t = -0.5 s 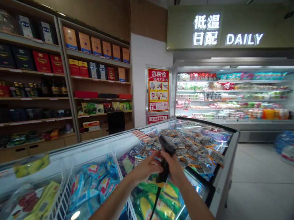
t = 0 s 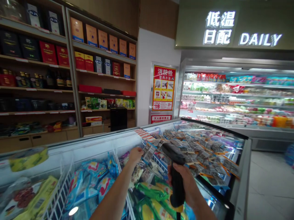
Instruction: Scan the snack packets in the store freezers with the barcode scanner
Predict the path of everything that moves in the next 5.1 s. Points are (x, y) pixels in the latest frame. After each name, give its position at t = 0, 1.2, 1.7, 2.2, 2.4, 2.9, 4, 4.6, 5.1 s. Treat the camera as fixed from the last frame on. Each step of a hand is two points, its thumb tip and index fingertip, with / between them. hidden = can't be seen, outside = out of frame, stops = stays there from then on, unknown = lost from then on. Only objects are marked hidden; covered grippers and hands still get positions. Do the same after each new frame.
black and yellow barcode scanner: (176, 174) (177, 186) (179, 187) (181, 184) (180, 184) (183, 181) (188, 177) (198, 175) (202, 173)
blue-edged snack packet: (148, 152) (136, 142) (137, 141) (139, 143) (139, 143) (140, 143) (137, 145) (124, 148) (110, 152)
left hand: (142, 153)/(142, 154) (137, 149)/(136, 142) (137, 151)/(136, 141) (138, 152)/(138, 141) (139, 152)/(138, 141) (141, 151)/(139, 142) (140, 153)/(138, 144) unknown
right hand: (172, 162)/(167, 168) (172, 167)/(168, 172) (173, 167)/(170, 179) (175, 164)/(170, 171) (175, 162)/(169, 170) (178, 161)/(174, 170) (184, 159)/(181, 166) (196, 162)/(193, 166) (201, 161)/(196, 163)

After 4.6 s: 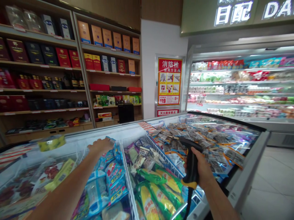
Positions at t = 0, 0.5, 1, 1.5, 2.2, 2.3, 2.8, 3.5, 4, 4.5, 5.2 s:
black and yellow barcode scanner: (191, 161) (195, 159) (195, 158) (190, 160) (184, 168) (185, 168) (187, 164) (201, 162) (202, 160) (202, 166) (192, 168)
blue-edged snack packet: (125, 137) (113, 140) (101, 150) stops
blue-edged snack packet: hidden hidden hidden (153, 132) (153, 134) (154, 134) (152, 134) (125, 144) (121, 146) (117, 148) (117, 148)
right hand: (190, 148)/(186, 152) (195, 148)/(190, 149) (196, 148)/(190, 149) (190, 148)/(184, 150) (182, 151)/(178, 158) (182, 151)/(178, 158) (186, 149)/(181, 154) (199, 149)/(195, 153) (202, 148)/(197, 152) (202, 152)/(197, 155) (192, 153)/(184, 155)

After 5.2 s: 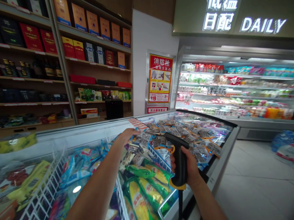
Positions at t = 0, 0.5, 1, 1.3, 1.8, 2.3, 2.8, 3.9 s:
black and yellow barcode scanner: (180, 160) (173, 165) (175, 165) (181, 163) (195, 159) (198, 159) (188, 162) (176, 164)
blue-edged snack packet: (143, 139) (138, 137) (136, 136) (131, 141) (126, 138) (112, 140) stops
blue-edged snack packet: hidden hidden hidden hidden hidden hidden (146, 131) (136, 134)
left hand: (143, 133)/(141, 132) (138, 128)/(137, 130) (136, 128)/(135, 131) (130, 132)/(129, 132) (135, 139)/(133, 137) (147, 131)/(142, 130) (141, 132)/(140, 131) (132, 127)/(133, 125)
right hand: (180, 146)/(173, 149) (171, 150)/(166, 156) (169, 149)/(166, 157) (175, 146)/(172, 153) (189, 144)/(186, 152) (192, 144)/(190, 153) (182, 145)/(181, 155) (169, 146)/(166, 154)

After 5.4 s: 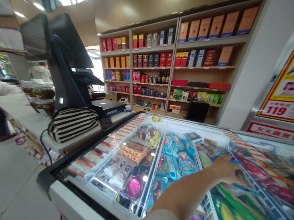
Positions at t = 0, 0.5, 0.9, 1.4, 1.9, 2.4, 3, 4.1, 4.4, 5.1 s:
blue-edged snack packet: (242, 175) (250, 179) (249, 158) (247, 155) (215, 141) (212, 140) (212, 140) (212, 140) hidden hidden
blue-edged snack packet: hidden hidden hidden hidden hidden outside outside (249, 146) (225, 144) (239, 146)
left hand: (251, 188)/(244, 171) (251, 193)/(254, 172) (248, 170)/(253, 152) (247, 164)/(252, 148) (213, 146)/(216, 142) outside/(292, 158) outside (232, 149)/(235, 149) (210, 140)/(207, 138) unknown

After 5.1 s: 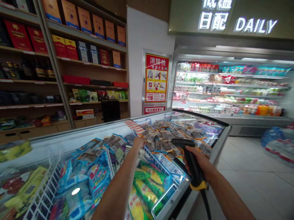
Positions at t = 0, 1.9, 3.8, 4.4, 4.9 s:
black and yellow barcode scanner: (192, 162) (197, 161) (183, 165) (179, 166) (182, 164)
orange-edged snack packet: hidden hidden (139, 136) (139, 136) (116, 141)
right hand: (185, 148)/(184, 156) (191, 147)/(189, 153) (177, 148)/(173, 155) (173, 149)/(170, 157) (176, 147)/(175, 157)

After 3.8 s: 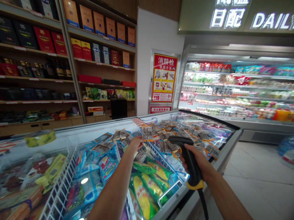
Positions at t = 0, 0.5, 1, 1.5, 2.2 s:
black and yellow barcode scanner: (189, 161) (185, 161) (189, 160) (195, 160) (206, 162)
orange-edged snack packet: (147, 133) (146, 133) (125, 136) (118, 138) (119, 137)
left hand: (144, 140)/(144, 138) (143, 140)/(143, 138) (124, 141)/(124, 139) (112, 139)/(109, 137) (160, 149)/(161, 146)
right hand: (184, 145)/(180, 152) (180, 145)/(177, 153) (183, 145)/(182, 153) (189, 145)/(186, 151) (199, 148)/(197, 154)

